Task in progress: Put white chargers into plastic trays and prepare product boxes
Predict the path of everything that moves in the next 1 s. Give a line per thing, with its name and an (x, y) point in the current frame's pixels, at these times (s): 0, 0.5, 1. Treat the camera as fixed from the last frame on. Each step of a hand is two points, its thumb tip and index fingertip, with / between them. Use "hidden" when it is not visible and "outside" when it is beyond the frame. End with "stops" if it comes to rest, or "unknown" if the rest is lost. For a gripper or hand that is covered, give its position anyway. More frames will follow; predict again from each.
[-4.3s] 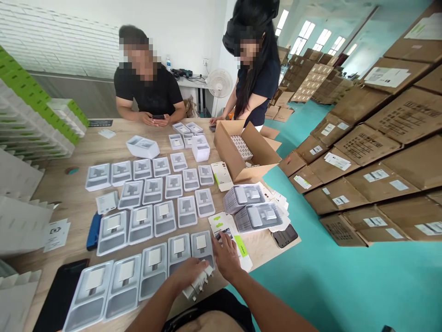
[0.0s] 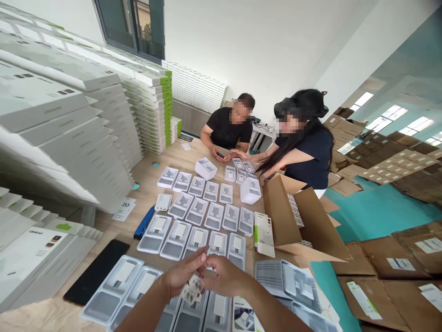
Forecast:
bunch of white chargers: (193, 290) (186, 242) (185, 238)
left hand: (205, 251)/(210, 247) (199, 224)/(198, 223) (200, 220)/(200, 219)
right hand: (204, 284)/(201, 283) (198, 208)/(200, 205) (196, 206)/(198, 204)

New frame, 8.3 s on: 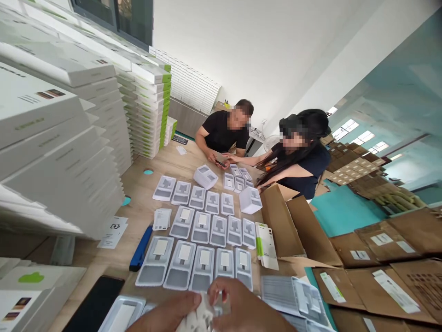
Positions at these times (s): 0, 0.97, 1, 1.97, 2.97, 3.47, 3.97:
bunch of white chargers: (198, 318) (220, 248) (219, 246) (233, 251) (245, 258) stops
left hand: (204, 293)/(207, 316) (228, 229)/(226, 241) (228, 227)/(227, 240) (244, 234)/(241, 236) (257, 241)/(253, 241) (259, 257)/(254, 247) (258, 243)/(254, 240)
right hand: (217, 330)/(212, 305) (228, 227)/(223, 224) (228, 227)/(224, 226) (241, 225)/(237, 224) unknown

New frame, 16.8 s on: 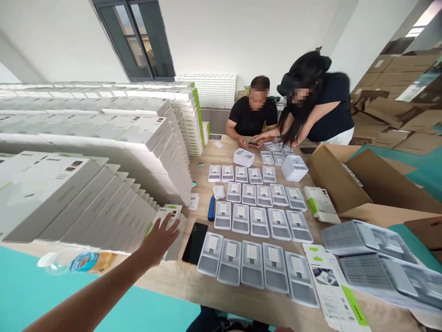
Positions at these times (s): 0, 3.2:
flat white and green product box: (168, 221) (297, 240)

